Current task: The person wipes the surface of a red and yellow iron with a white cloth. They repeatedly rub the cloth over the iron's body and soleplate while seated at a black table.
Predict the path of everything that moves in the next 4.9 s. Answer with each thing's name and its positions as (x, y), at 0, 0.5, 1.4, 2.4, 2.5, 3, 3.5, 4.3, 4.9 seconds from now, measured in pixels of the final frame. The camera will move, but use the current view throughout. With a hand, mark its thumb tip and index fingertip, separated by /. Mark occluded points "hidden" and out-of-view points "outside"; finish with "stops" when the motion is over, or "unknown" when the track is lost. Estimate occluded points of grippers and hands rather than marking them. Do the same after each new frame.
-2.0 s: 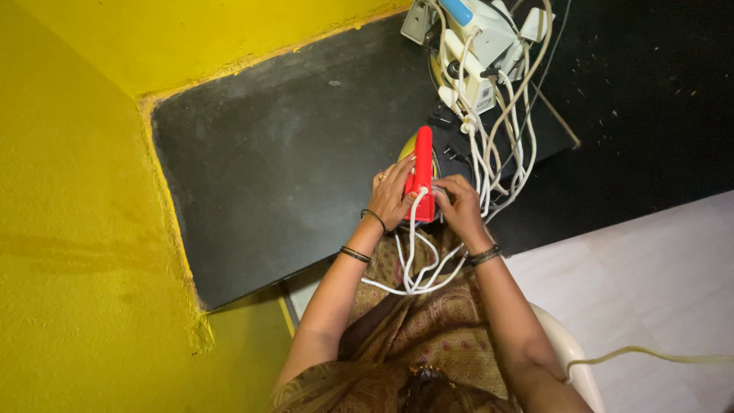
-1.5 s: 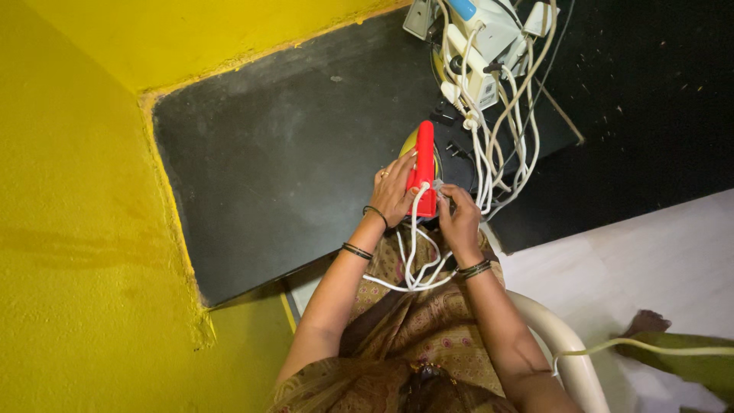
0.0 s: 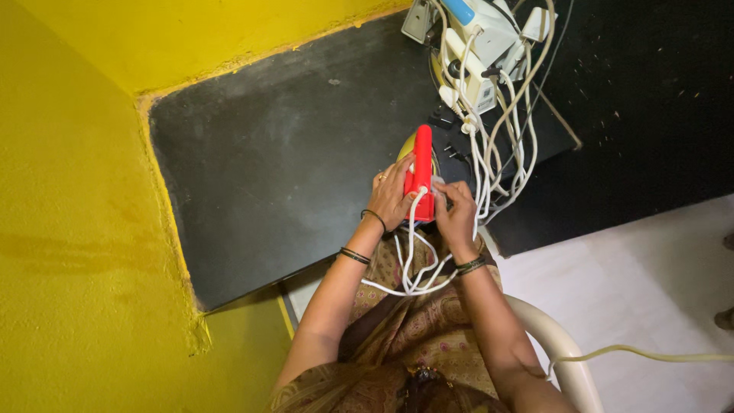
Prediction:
small grey-white cloth: (437, 185) (434, 174) (435, 175) (429, 199) (434, 185) (423, 129) (419, 129) (428, 199) (427, 212)
left hand: (419, 192)/(410, 155) (418, 192)/(398, 151) (417, 191)/(406, 157) (397, 186)/(411, 184) (397, 187)/(411, 183) (401, 187)/(409, 187) stops
right hand: (438, 195)/(437, 185) (428, 186)/(426, 177) (437, 178)/(439, 171) (428, 204)/(432, 200) (433, 190)/(436, 187) (429, 135)/(428, 129) (422, 136)/(422, 132) (430, 205)/(432, 207) (426, 216)/(431, 207)

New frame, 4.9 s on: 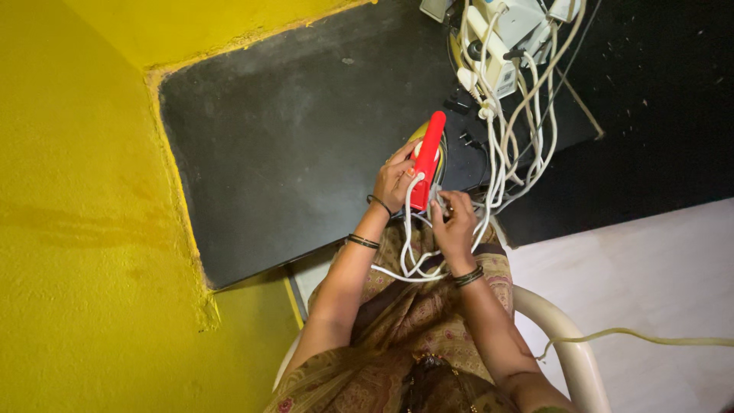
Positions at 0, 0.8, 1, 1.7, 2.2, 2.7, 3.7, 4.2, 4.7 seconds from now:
small grey-white cloth: (438, 196) (437, 110) (450, 130) (440, 186) (451, 121) (446, 137) (450, 123) (448, 131) (461, 155)
left hand: (414, 168)/(415, 169) (416, 167)/(416, 170) (416, 167)/(417, 170) (414, 169)/(421, 167) (418, 168)/(419, 170) (417, 168)/(420, 170) (419, 168)/(421, 168) (419, 167)/(419, 170) (406, 167)/(419, 148)
right hand: (436, 201)/(442, 192) (441, 116)/(443, 110) (447, 134)/(450, 128) (437, 191)/(446, 189) (446, 121)/(446, 115) (447, 141)/(448, 133) (445, 124)/(445, 117) (448, 139)/(449, 128) (463, 164)/(467, 144)

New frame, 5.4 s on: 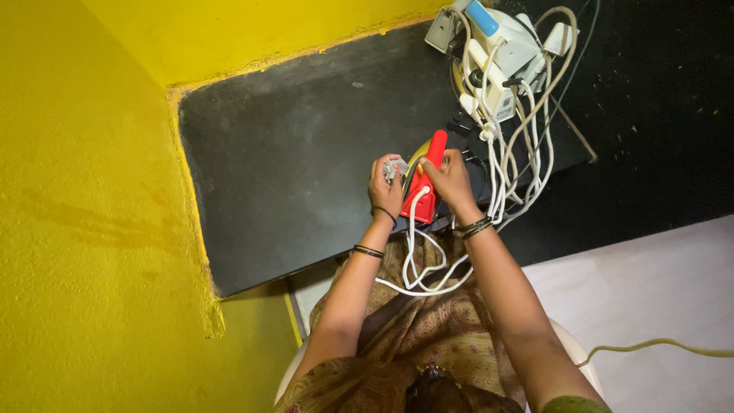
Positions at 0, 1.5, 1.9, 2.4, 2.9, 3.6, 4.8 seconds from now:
red and yellow iron: (425, 178) (469, 194) (480, 196) (476, 195) (478, 194) (471, 192) (473, 191)
small grey-white cloth: (395, 170) (437, 195) (488, 174) (471, 182) (470, 180) (427, 194) (431, 193)
left hand: (396, 166)/(395, 157) (439, 193)/(435, 184) (472, 183)/(492, 162) (463, 185)/(472, 169) (463, 184)/(471, 170) (425, 196)/(426, 189) (431, 193)/(429, 186)
right hand: (423, 161)/(438, 155) (476, 216)/(479, 199) (471, 215)/(474, 201) (471, 219)/(473, 203) (472, 217)/(475, 201) (473, 217)/(473, 210) (474, 215)/(474, 204)

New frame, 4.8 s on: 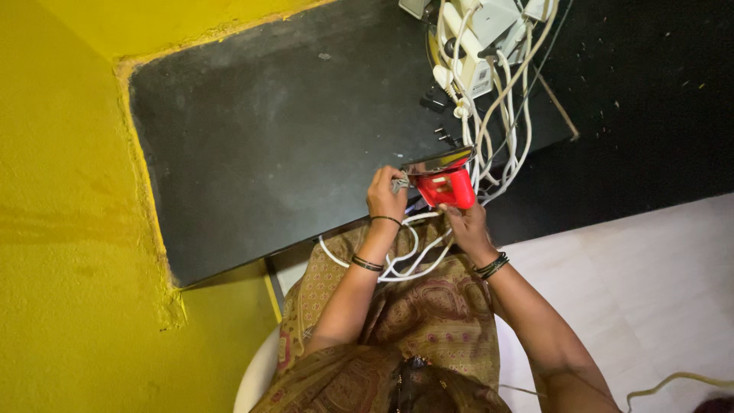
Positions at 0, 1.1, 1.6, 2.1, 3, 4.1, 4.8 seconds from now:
small grey-white cloth: (400, 182) (423, 198) (414, 191) (427, 200) (428, 188) (437, 190) (442, 194)
left hand: (401, 183)/(398, 176) (424, 200)/(424, 188) (415, 190)/(413, 183) (427, 202)/(425, 194) (422, 192)/(426, 186) (436, 192)/(439, 185) (438, 200)/(446, 185)
right hand: (445, 205)/(445, 193) (445, 203)/(446, 188) (446, 203)/(448, 187) (449, 201)/(451, 185) (448, 201)/(453, 183) stops

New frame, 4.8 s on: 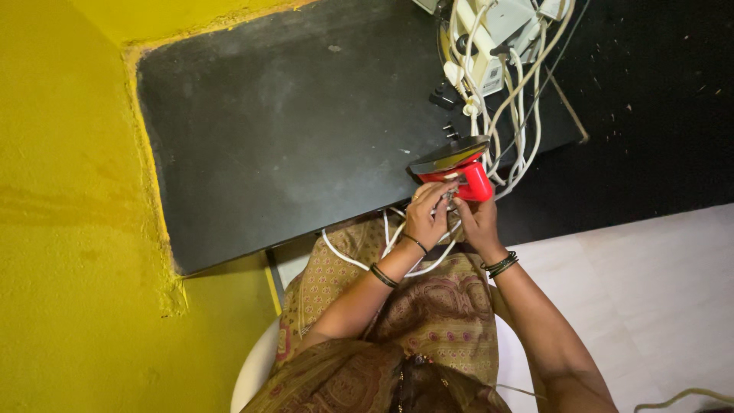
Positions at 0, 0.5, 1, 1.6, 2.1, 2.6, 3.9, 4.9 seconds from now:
left hand: (444, 199)/(453, 184) (456, 196)/(451, 189) (455, 194)/(449, 204) (450, 191)/(440, 200) (449, 195)/(436, 209) (449, 192)/(436, 201) (448, 203)/(448, 179) (440, 191)/(430, 202)

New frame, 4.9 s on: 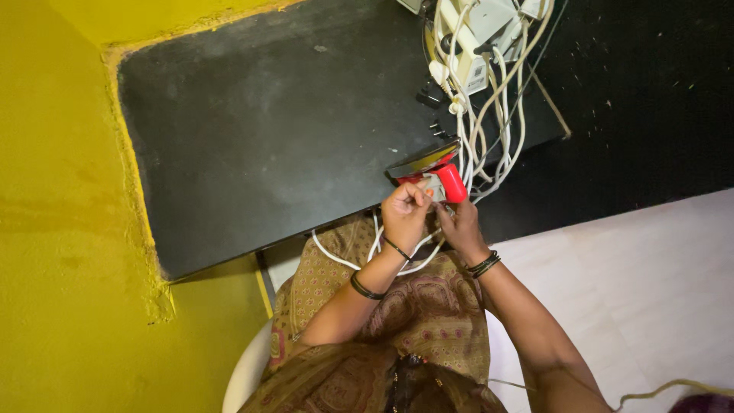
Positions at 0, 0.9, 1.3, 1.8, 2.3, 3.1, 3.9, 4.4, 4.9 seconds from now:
left hand: (430, 193)/(421, 203) (424, 211)/(423, 210) (420, 209)/(422, 209) (436, 208)/(431, 212) (436, 196)/(424, 204) (433, 189)/(415, 203) (431, 201)/(429, 201) (414, 205)/(423, 196) (419, 196)/(425, 187)

